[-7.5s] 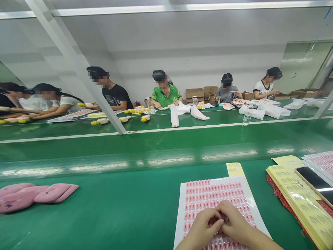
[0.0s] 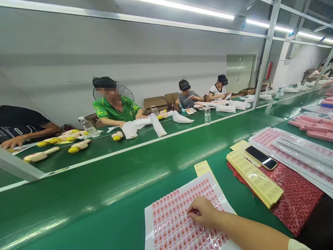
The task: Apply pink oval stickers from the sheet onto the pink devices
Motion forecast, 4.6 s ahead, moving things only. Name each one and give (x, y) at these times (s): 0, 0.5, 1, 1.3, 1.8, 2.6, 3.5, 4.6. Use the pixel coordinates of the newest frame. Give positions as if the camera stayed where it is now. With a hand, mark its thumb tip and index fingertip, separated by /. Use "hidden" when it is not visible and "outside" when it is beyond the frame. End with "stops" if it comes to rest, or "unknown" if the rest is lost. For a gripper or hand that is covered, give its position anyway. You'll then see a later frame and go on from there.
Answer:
right hand: (190, 216)/(188, 218) (190, 216)/(188, 218) (190, 215)/(191, 217) (194, 210)/(191, 213) (193, 184)/(191, 187) (193, 188)/(190, 191) stops

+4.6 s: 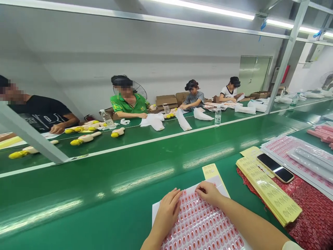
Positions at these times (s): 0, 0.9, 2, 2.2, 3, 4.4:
left hand: (178, 203)/(184, 193) (177, 200)/(180, 192) (175, 199)/(177, 194) (175, 198)/(176, 194) (172, 198)/(173, 194) (172, 198)/(172, 196)

